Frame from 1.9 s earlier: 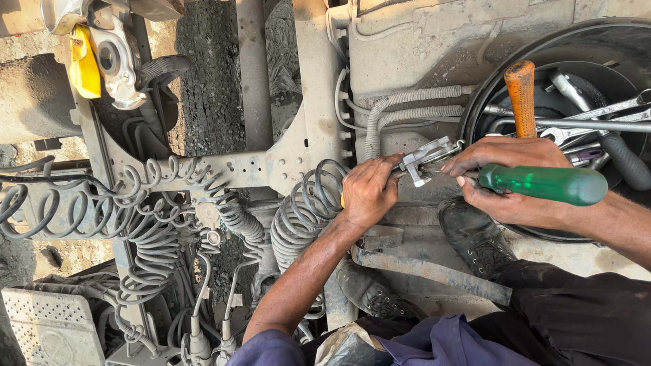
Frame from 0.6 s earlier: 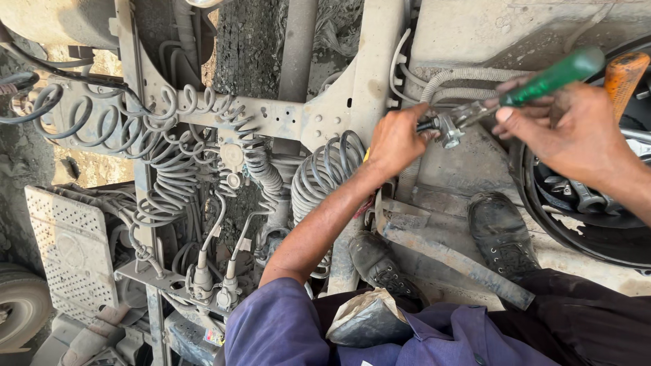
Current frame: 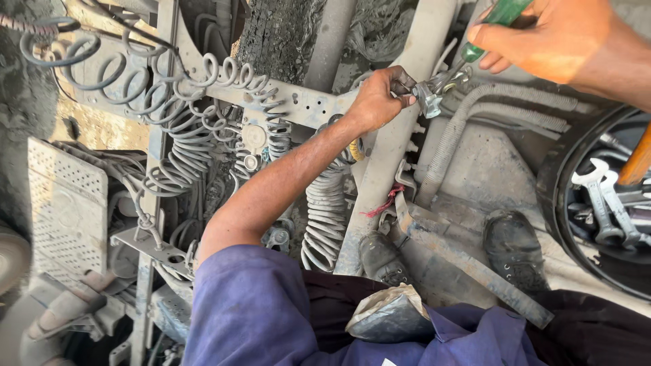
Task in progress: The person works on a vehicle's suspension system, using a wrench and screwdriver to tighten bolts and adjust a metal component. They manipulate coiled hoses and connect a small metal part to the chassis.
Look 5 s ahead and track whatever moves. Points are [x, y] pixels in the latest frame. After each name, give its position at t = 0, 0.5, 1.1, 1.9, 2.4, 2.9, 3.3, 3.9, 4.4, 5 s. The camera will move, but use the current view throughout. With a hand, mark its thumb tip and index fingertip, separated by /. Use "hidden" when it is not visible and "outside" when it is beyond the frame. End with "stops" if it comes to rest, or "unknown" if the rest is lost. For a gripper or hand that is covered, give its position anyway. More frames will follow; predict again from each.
green-handled screwdriver: [488, 30] [462, 26] [445, 38] [387, 113] [387, 145] hidden hidden hidden hidden hidden
metal hose coupling: [434, 94] [416, 97] [412, 95] [377, 132] [374, 137] [375, 141] [367, 146] stops
coiled air hose with yellow collar: [331, 173] [319, 193] [323, 190] [304, 179] [300, 178] [310, 195] [309, 183] [307, 187] [301, 191] [285, 189]
left hand: [411, 102]/[408, 91] [400, 100]/[394, 90] [401, 97]/[393, 86] [366, 143]/[358, 135] [369, 147]/[358, 131] [372, 157]/[366, 141] [422, 231]/[409, 228] outside [572, 270]/[579, 259] [348, 223]/[360, 210]
right hand: [473, 46]/[475, 43] [452, 21]/[449, 22] [446, 32]/[440, 26] [376, 121]/[373, 120] [379, 156]/[370, 151] [386, 149]/[386, 120] [387, 150]/[381, 121] [386, 144]/[380, 121] [380, 146]/[382, 141] [382, 144]/[376, 141]

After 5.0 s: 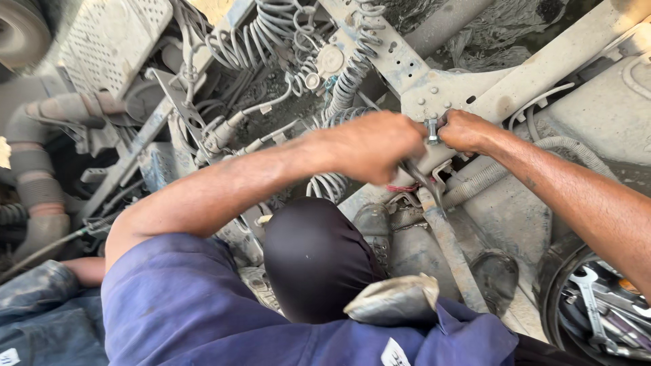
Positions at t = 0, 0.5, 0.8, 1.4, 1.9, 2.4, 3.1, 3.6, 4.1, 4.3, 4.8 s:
coiled air hose with yellow collar: [336, 122] [343, 129] [341, 128] [342, 131] [343, 129] [343, 129] [345, 131] [345, 132] [342, 129] stops
steel wrench: [422, 180] [417, 116] [415, 124] [418, 90] [428, 87] [437, 91] [443, 93] [445, 91] [445, 111] stops
left hand: [387, 177]/[405, 172] [397, 148]/[404, 137] [415, 132]/[422, 115] [439, 69]/[423, 66] [452, 60]/[436, 58] [462, 83]/[451, 63] [471, 86]/[455, 74] [476, 83]/[453, 91] [463, 112]/[452, 119] [460, 105]/[454, 117] [458, 104]/[459, 113]
right hand: [447, 136]/[440, 131] [448, 135]/[444, 128] [445, 136]/[448, 127] [443, 146]/[452, 132] [443, 147]/[450, 136] [443, 148]/[451, 139] [445, 146]/[453, 139] [448, 141]/[455, 137] [466, 106]/[462, 118] [470, 103]/[464, 120] [466, 97]/[459, 101]

